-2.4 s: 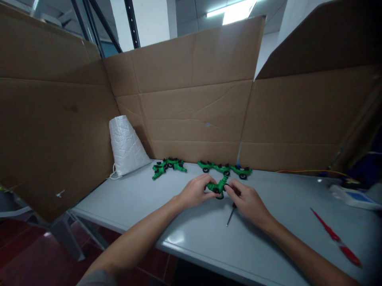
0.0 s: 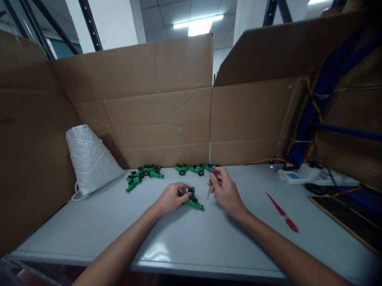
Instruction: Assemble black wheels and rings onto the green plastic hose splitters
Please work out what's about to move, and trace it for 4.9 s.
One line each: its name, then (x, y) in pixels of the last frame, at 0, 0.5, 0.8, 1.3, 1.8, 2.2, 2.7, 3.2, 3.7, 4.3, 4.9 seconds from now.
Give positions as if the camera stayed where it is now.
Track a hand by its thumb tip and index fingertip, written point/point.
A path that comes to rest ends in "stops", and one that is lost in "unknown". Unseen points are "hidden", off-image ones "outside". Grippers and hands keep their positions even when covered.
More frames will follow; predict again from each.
green plastic hose splitter: (193, 201) (199, 205) (199, 202) (201, 205) (200, 207) (200, 209) (199, 208) (198, 208) (200, 210) stops
purple-handled screwdriver: (211, 180) (211, 179) (208, 179) (207, 180) (205, 184) (206, 185) (203, 182) stops
left hand: (192, 194)/(193, 189) (198, 203)/(199, 196) (202, 206)/(200, 200) (205, 203)/(204, 202) (205, 205)/(203, 205) (206, 205)/(205, 205) (205, 204)/(202, 206) (204, 204)/(203, 205) (206, 207)/(203, 208) (205, 208)/(203, 210) (205, 206)/(204, 206)
right hand: (212, 175)/(212, 174) (211, 177)/(211, 171) (207, 177)/(208, 173) (205, 180)/(207, 175) (201, 184)/(208, 183) (201, 184)/(207, 185) (200, 183)/(201, 189) (203, 178)/(200, 187) (201, 181)/(203, 193) (200, 184)/(198, 187) (203, 179)/(201, 181)

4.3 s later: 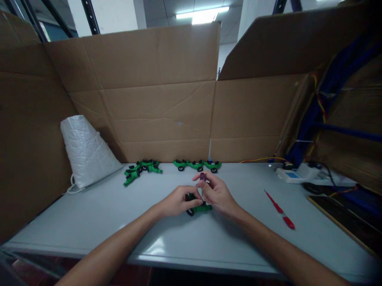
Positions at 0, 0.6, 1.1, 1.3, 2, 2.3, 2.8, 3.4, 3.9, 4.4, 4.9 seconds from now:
left hand: (203, 204)/(201, 206) (203, 202)/(202, 202) (204, 201)/(203, 202) (203, 198)/(204, 200) (203, 198)/(202, 200) (204, 199)/(205, 200) (204, 200)/(204, 201) (204, 200)/(205, 201) (204, 199)/(204, 201) (202, 198)/(201, 198) (201, 201)/(199, 197)
right hand: (199, 180)/(197, 183) (203, 176)/(201, 177) (203, 173)/(197, 184) (204, 176)/(201, 177) (205, 174)/(199, 180) (203, 175)/(202, 178) (202, 176)/(199, 181) (203, 174)/(198, 180) (203, 174)/(199, 181) (203, 175)/(197, 169) (198, 180)/(198, 175)

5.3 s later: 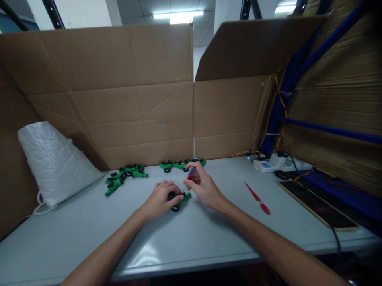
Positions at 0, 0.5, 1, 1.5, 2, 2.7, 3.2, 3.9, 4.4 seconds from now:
purple-handled screwdriver: (192, 175) (195, 174) (193, 177) (189, 183) (189, 180) (195, 176) (195, 174) (196, 175) (198, 172)
small black wheel: (180, 194) (181, 191) (179, 187) stops
left hand: (183, 198)/(182, 197) (182, 194)/(181, 193) (179, 191)/(181, 187) stops
right hand: (186, 181)/(185, 170) (190, 177)/(191, 167) (187, 179)/(188, 183) (183, 186)/(183, 188) (183, 185)/(183, 186) (188, 175)/(188, 183) (192, 173)/(190, 179) (192, 173)/(191, 177) (195, 171)/(193, 175)

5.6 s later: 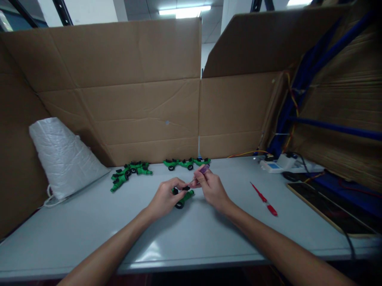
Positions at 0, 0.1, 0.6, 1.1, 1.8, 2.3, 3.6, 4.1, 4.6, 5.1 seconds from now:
purple-handled screwdriver: (201, 173) (201, 174) (209, 168) (206, 175) (205, 177) (205, 177) (197, 179) (199, 175) (194, 179) (197, 181)
small black wheel: (186, 188) (186, 188) (180, 178) (176, 176) (177, 174) (176, 174) (176, 174) (174, 175) (181, 183) (182, 182)
left hand: (187, 192)/(189, 190) (187, 191)/(188, 190) (182, 182)/(180, 178) (178, 176)/(175, 178) (177, 176)/(175, 177) (178, 176)/(175, 177) (178, 179)/(175, 173) (177, 179)/(177, 175) (184, 187)/(184, 184) (185, 186)/(184, 180)
right hand: (197, 172)/(195, 178) (196, 173)/(195, 178) (207, 165)/(202, 170) (198, 171)/(199, 174) (194, 175)/(198, 179) (194, 175)/(197, 179) (193, 180)/(193, 184) (196, 176)/(194, 181) (195, 175)/(190, 182) (196, 172)/(195, 182)

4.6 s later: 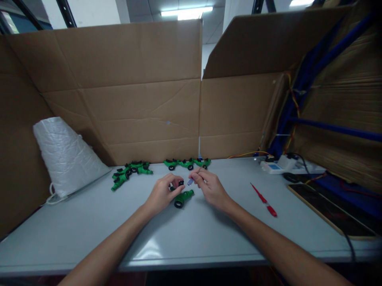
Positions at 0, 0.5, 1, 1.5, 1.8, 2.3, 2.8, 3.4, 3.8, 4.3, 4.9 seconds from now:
purple-handled screwdriver: (193, 178) (197, 180) (196, 175) (193, 176) (193, 177) (192, 178) (200, 179) (203, 166) (200, 170) stops
right hand: (194, 174)/(190, 181) (195, 172)/(194, 182) (196, 170)/(195, 175) (196, 173)/(195, 174) (195, 173)/(195, 175) (195, 173)/(194, 176) (199, 170)/(195, 169) (198, 168)/(195, 173) (195, 173)/(194, 173) (194, 176)/(194, 175) (193, 176)/(193, 177)

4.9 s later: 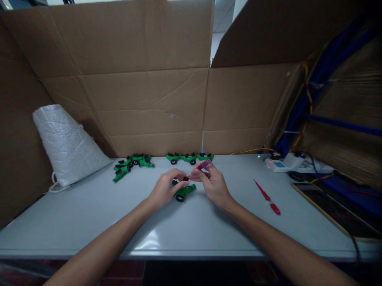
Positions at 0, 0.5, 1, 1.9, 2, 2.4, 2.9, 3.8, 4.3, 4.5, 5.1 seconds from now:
purple-handled screwdriver: (202, 165) (201, 167) (211, 161) (193, 173) (194, 173) (200, 168) (207, 169) (209, 165) (211, 166) (213, 162) (210, 165)
small black wheel: (186, 179) (187, 179) (183, 170) (187, 174) (188, 174) (182, 172) (182, 176) hidden hidden hidden hidden
left hand: (189, 183)/(188, 179) (190, 184)/(189, 180) (184, 173)/(185, 169) (188, 178)/(187, 175) (188, 177)/(188, 174) (185, 175)/(183, 171) (185, 180)/(184, 175) (188, 187)/(186, 180) (186, 188)/(180, 180) (183, 181)/(175, 179) (187, 190)/(182, 184)
right hand: (196, 170)/(196, 171) (195, 171)/(194, 172) (204, 164)/(203, 164) (190, 179)/(192, 181) (190, 180)/(192, 180) (201, 172)/(201, 173) (206, 172)/(208, 171) (210, 169)/(211, 168) (210, 168)/(211, 169) (210, 162)/(210, 168) (206, 162)/(205, 166)

